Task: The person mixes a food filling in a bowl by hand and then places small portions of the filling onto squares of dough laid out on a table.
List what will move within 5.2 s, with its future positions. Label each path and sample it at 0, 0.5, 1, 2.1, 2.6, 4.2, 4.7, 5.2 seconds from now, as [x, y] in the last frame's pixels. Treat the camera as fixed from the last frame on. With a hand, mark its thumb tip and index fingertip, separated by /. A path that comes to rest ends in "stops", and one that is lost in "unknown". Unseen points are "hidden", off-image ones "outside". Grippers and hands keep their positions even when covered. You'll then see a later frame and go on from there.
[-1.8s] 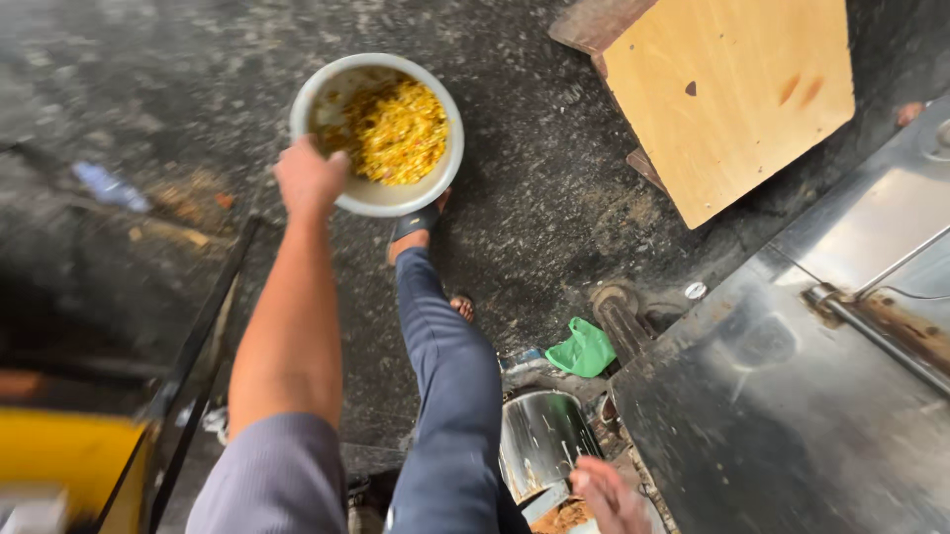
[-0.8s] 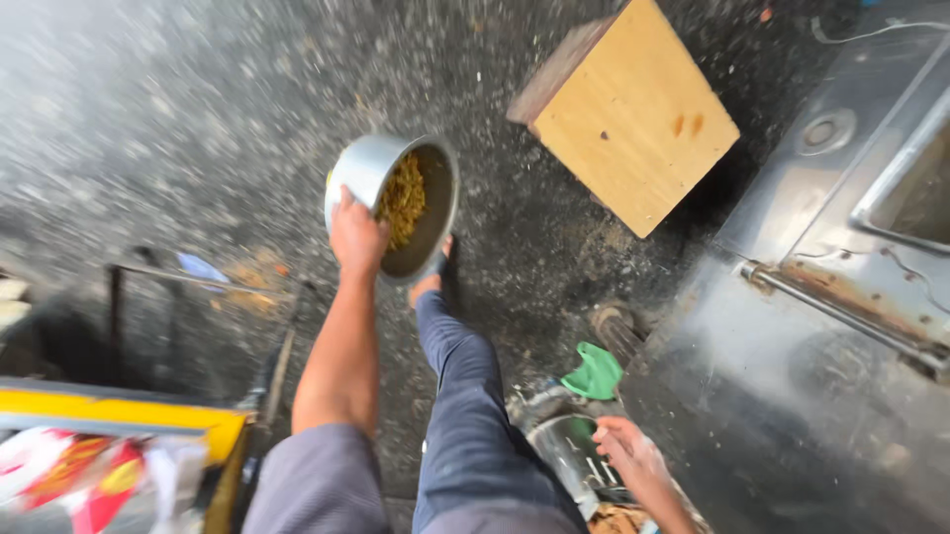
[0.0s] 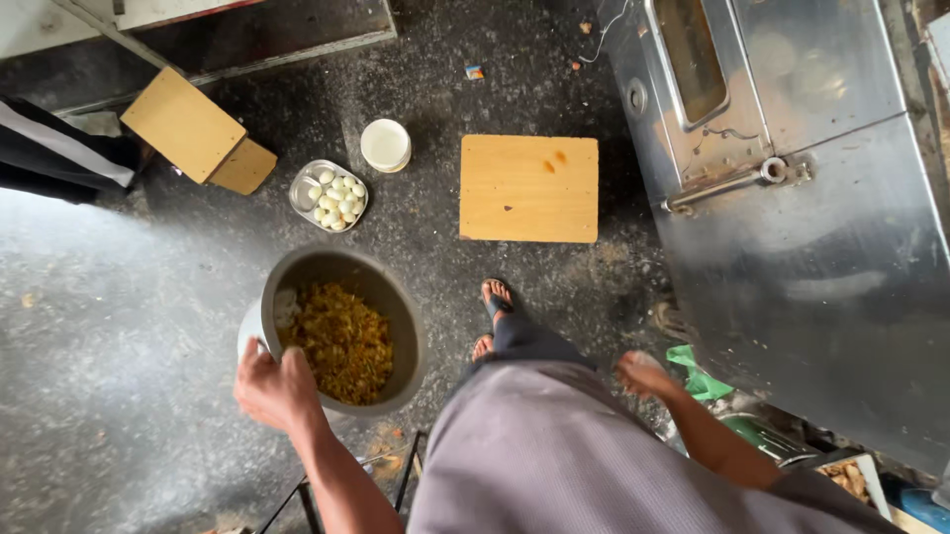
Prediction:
large metal bowl: [338, 329] [282, 144] outside outside outside outside outside outside
yellow chopped vegetable filling: [341, 344] [291, 181] outside outside outside outside outside outside
left hand: [282, 358]/[272, 340] [193, 174]/[196, 144] outside outside outside unknown
right hand: [611, 357]/[610, 366] [598, 248]/[598, 256] [508, 170]/[513, 181] outside outside outside outside outside

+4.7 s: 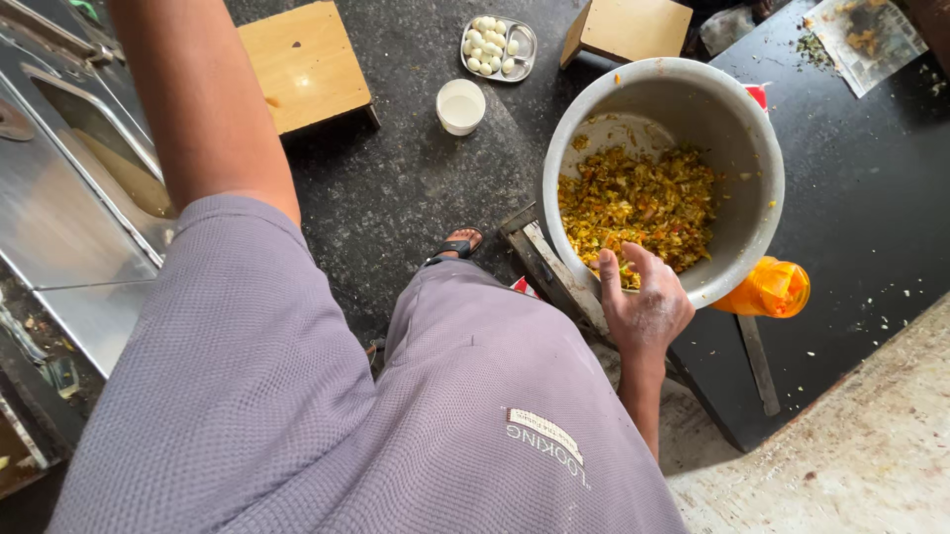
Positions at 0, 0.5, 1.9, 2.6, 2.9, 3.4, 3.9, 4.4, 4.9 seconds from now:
orange plastic bottle: [757, 288] [757, 288] [757, 288] [757, 288] [781, 284] [863, 287] [861, 283] stops
yellow chopped vegetable filling: [635, 208] [642, 209] [626, 215] [634, 206] [640, 211] [645, 228] [643, 230] [630, 221] [623, 240]
right hand: [602, 251]/[625, 249] [618, 251]/[629, 252] [702, 190]/[711, 181] [805, 308]/[870, 310] [736, 310]/[805, 294] [827, 283]/[910, 291] [834, 294]/[891, 317] [715, 176]/[726, 162] [605, 207]/[622, 194]

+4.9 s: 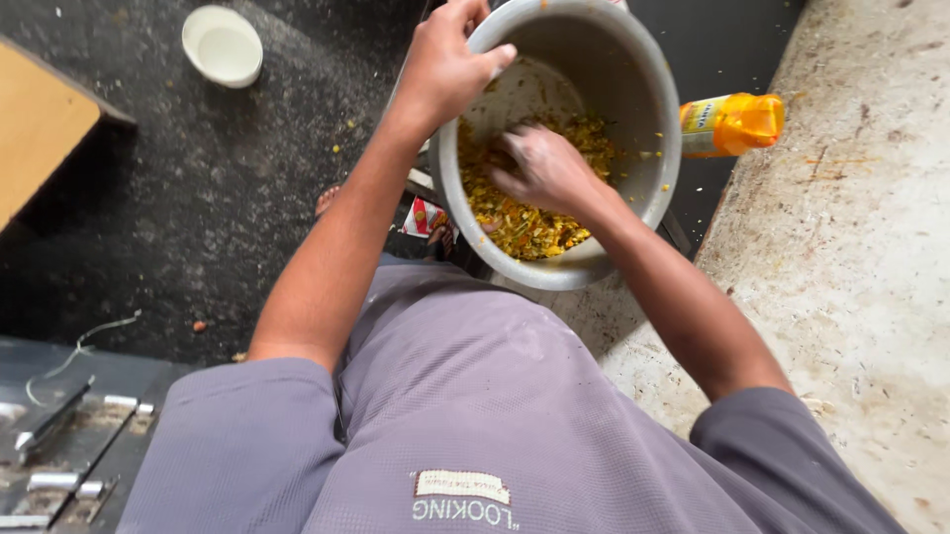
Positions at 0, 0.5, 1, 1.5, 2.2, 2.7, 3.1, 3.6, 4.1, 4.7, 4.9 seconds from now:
yellow chopped vegetable filling: [531, 200] [529, 189] [529, 190] [540, 189] [562, 192] [574, 201] [594, 207] [583, 199] [572, 192] [564, 195] [560, 195]
right hand: [498, 173]/[507, 149] [506, 248]/[499, 172] [517, 239]/[509, 194] [528, 256]/[527, 228] [558, 210]/[543, 195] [637, 157]/[602, 161] [621, 191]/[603, 172] [579, 200]/[579, 191] [570, 201]/[584, 167] [562, 210]/[563, 181] [558, 213]/[558, 186]

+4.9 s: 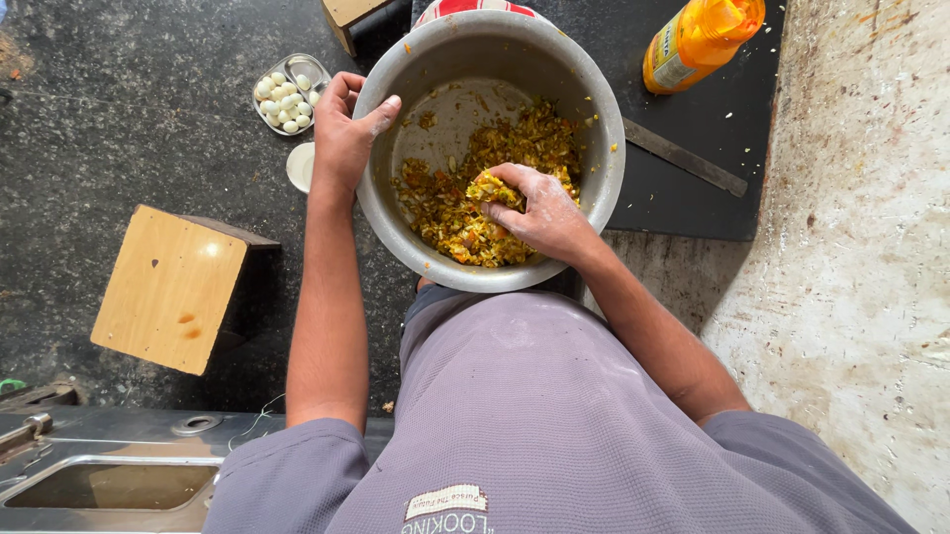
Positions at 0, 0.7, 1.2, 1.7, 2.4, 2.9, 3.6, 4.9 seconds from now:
large metal bowl: [488, 151] [487, 153] [488, 151] [487, 155] [487, 156] [487, 156] [486, 155] [455, 146]
right hand: [487, 210]/[485, 184] [481, 215]/[488, 184] [476, 213]/[485, 186] [487, 219]/[485, 202] [480, 219]/[481, 205] [484, 223]/[483, 209] [491, 226]/[487, 213] [414, 214]/[417, 201]

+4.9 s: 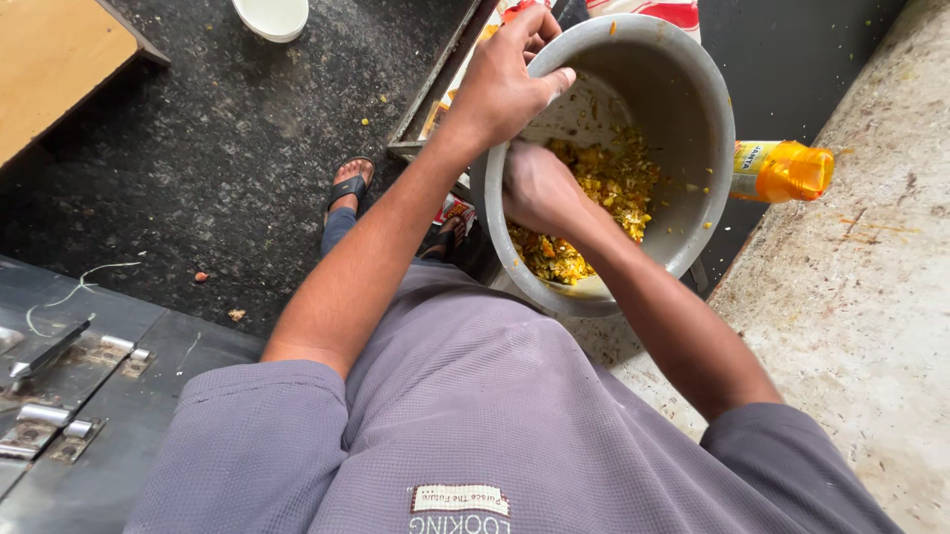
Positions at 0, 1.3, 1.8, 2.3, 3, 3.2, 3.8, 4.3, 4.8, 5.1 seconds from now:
large metal bowl: [607, 165] [620, 181] [622, 180] [624, 185] [623, 183] [626, 185] [631, 191] [684, 231] [725, 257] [733, 270]
yellow chopped vegetable filling: [594, 200] [574, 214] [577, 214] [581, 215] [597, 214] [604, 208] [591, 215] [592, 229] [600, 226] [598, 234]
left hand: [568, 75]/[555, 48] [585, 80]/[561, 66] [582, 76]/[563, 63] [587, 76]/[567, 63] [584, 83]/[564, 66] [583, 87]/[562, 70] [591, 91]/[569, 76] [693, 139]/[684, 109] [726, 175]/[712, 160] [737, 190]/[712, 182]
right hand: [488, 186]/[492, 171] [559, 228]/[561, 168] [542, 209]/[566, 175] [538, 224]/[553, 193] [520, 214]/[533, 211] [529, 231]/[541, 229] [550, 238]/[557, 194] [646, 159]/[675, 152] [556, 265]/[595, 223] [607, 241]/[623, 204]

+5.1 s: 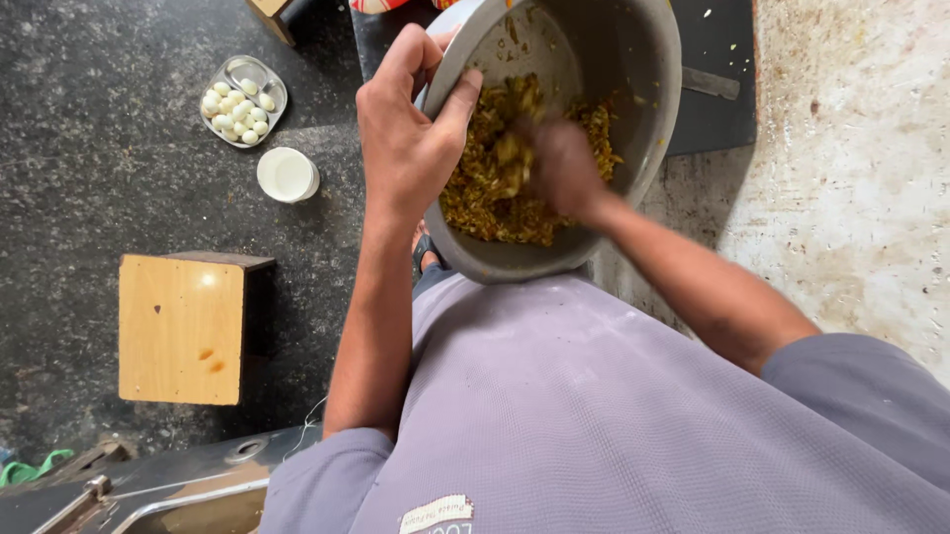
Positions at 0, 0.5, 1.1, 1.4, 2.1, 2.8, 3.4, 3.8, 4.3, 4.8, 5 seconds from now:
large metal bowl: [549, 131] [555, 130] [538, 134] [543, 133] [562, 126] [593, 115] [560, 108] [558, 115] [545, 118] [548, 100] [569, 104]
yellow chopped vegetable filling: [512, 166] [517, 157] [522, 151] [526, 152] [523, 148] [570, 139] [545, 134] [537, 132] [528, 141] [524, 138] [536, 140]
left hand: [474, 72]/[438, 92] [482, 61]/[443, 84] [434, 84]/[404, 117] [447, 81]/[418, 115] [481, 52]/[452, 80] [534, 55]/[520, 36] [471, 56]/[450, 79] [466, 66]/[446, 94] [447, 83]/[434, 99] [444, 59]/[429, 85] [472, 76]/[452, 104]
right hand: [526, 164]/[508, 125] [539, 210]/[512, 133] [534, 233]/[504, 192] [534, 159]/[503, 126] [523, 192]/[510, 144] [503, 207]/[499, 157] [574, 98]/[560, 98] [562, 196]/[583, 90] [528, 102]/[519, 101] [541, 135]/[563, 63] [533, 83]/[567, 37]

